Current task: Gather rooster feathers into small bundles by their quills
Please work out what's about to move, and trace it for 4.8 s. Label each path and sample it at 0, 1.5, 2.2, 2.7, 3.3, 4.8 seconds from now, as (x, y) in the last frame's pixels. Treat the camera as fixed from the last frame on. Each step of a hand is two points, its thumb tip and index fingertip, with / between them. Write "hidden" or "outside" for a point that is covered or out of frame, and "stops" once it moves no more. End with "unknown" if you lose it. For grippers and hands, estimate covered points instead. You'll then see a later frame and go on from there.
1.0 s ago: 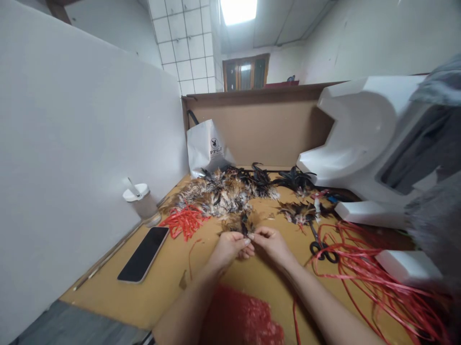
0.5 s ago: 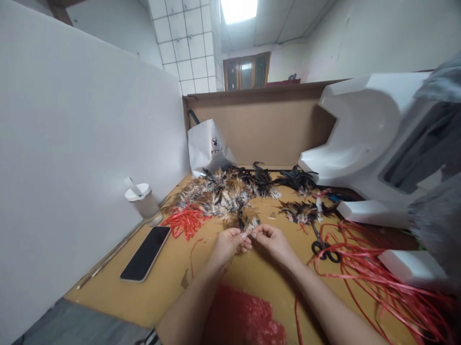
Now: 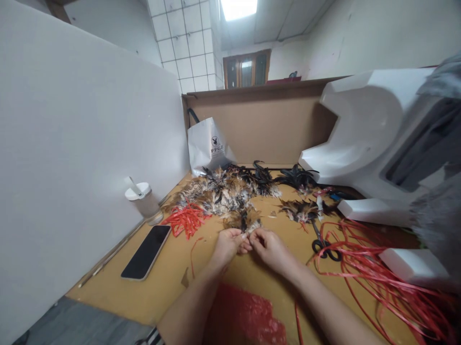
brown and black feather bundle: (244, 224) (242, 234) (246, 229) (246, 229) (250, 228) (236, 245)
left hand: (248, 233)/(249, 240) (256, 251)/(254, 260) (250, 246)/(250, 245) (255, 245)/(257, 247) (252, 240)/(249, 248) (240, 259)/(238, 262)
right hand: (254, 238)/(255, 246) (252, 249)/(255, 255) (254, 239)/(258, 240) (254, 234)/(260, 237) (254, 242)/(257, 243) (244, 258)/(242, 256)

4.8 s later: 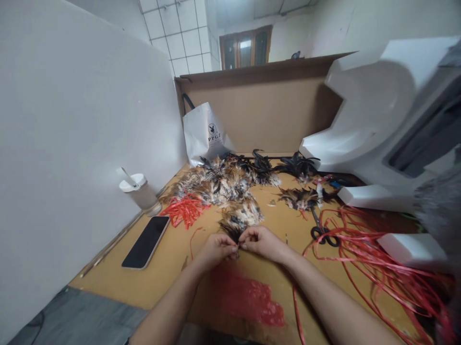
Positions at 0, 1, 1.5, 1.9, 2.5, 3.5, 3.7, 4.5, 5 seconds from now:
brown and black feather bundle: (234, 234) (235, 235) (234, 235) (234, 236) (239, 237) (239, 243) (239, 243) (238, 235) (242, 219)
left hand: (239, 248)/(236, 250) (239, 250)/(237, 251) (238, 249)/(236, 248) (240, 255)/(237, 252) (233, 252)/(240, 248) (231, 252)/(236, 256) (230, 253)/(235, 258) (228, 250)/(228, 252) (239, 234)/(236, 234)
right hand: (242, 246)/(241, 244) (244, 249)/(242, 251) (242, 253)/(241, 257) (243, 247)/(236, 249) (241, 247)/(241, 253) (243, 246)/(239, 249) (244, 246)/(240, 249) (240, 239)/(239, 236) (250, 224)/(245, 231)

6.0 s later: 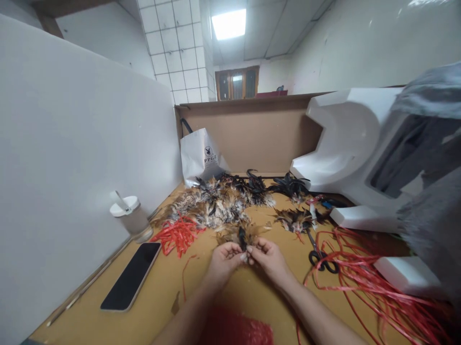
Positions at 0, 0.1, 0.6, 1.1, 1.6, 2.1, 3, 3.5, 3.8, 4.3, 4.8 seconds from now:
left hand: (248, 255)/(244, 254) (248, 258)/(244, 258) (246, 255)/(242, 252) (245, 253)/(242, 251) (242, 254)/(241, 250) (238, 248)/(237, 247) (246, 256)/(240, 259) (247, 264)/(245, 265) (246, 257)/(241, 260) (246, 258)/(242, 260) (246, 254)/(241, 257)
right hand: (248, 247)/(251, 253) (248, 249)/(250, 255) (245, 251)/(249, 252) (248, 254)/(251, 260) (244, 250)/(248, 254) (243, 252)/(243, 254) (243, 254)/(247, 255) (248, 257)/(245, 254) (243, 252)/(249, 252) stops

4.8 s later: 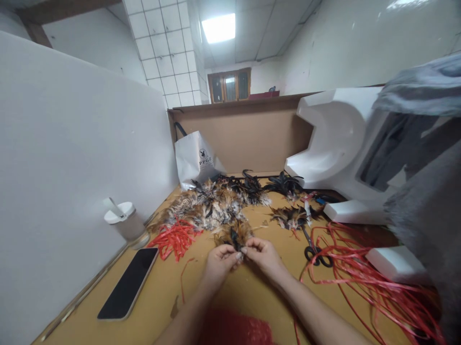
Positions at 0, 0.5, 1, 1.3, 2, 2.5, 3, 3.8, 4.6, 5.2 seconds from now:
brown and black feather bundle: (236, 238) (236, 239) (235, 238) (235, 240) (238, 241) (236, 237) (235, 238) (247, 231) (293, 218) (285, 219)
left hand: (242, 254)/(238, 256) (241, 253)/(236, 253) (240, 251)/(236, 252) (243, 254)/(239, 254) (242, 258)/(243, 256) (238, 250)/(234, 250) (240, 252)/(235, 251) (238, 250)/(234, 246) (234, 249)/(233, 248) (225, 241)/(224, 239)
right hand: (242, 249)/(246, 251) (242, 252)/(247, 255) (245, 244)/(249, 241) (245, 245)/(246, 243) (249, 241)/(251, 245) (246, 242)/(246, 246) (241, 249)/(242, 250) (252, 235)/(257, 241) (299, 224)/(300, 229) (286, 220)/(283, 218)

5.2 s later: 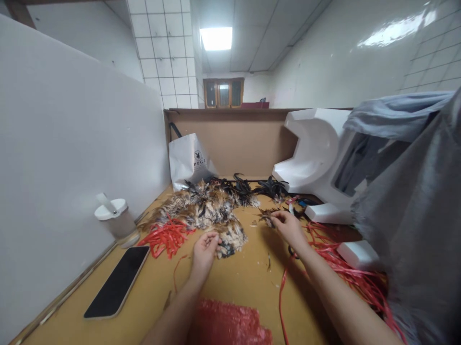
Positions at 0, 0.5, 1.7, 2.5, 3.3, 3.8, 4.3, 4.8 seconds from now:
small bunch of pale brown feathers: hidden hidden (217, 240) (220, 235) (223, 234) (207, 229) (212, 233) (216, 233)
left hand: (219, 237)/(217, 236) (204, 229)/(205, 230) (205, 230)/(205, 232) (218, 235)/(219, 243) (222, 239)/(224, 241) (206, 229)/(207, 232) (212, 235)/(212, 236) (213, 235)/(214, 237)
right hand: (274, 218)/(271, 217) (225, 252)/(225, 256) (224, 243)/(224, 246) (225, 239)/(225, 240) (223, 240)/(222, 244) (226, 249)/(226, 254) (229, 248)/(230, 253) (230, 240)/(232, 246)

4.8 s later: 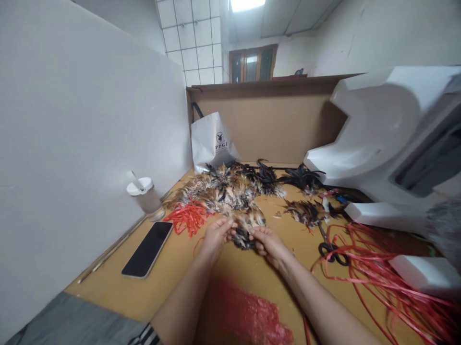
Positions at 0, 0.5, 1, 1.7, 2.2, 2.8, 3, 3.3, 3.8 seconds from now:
left hand: (233, 222)/(234, 224) (243, 230)/(244, 230) (242, 230)/(244, 229) (240, 228)/(241, 228) (241, 231)/(241, 231) (242, 232)/(241, 234) (232, 222)/(232, 224) (229, 220)/(228, 221) (233, 224)/(232, 224)
right hand: (251, 230)/(252, 235) (250, 230)/(250, 235) (249, 232)/(246, 234) (247, 237)/(243, 231) (247, 237)/(244, 238) (247, 237)/(244, 239) (248, 235)/(247, 238) (245, 244)/(247, 246) (249, 237)/(249, 242)

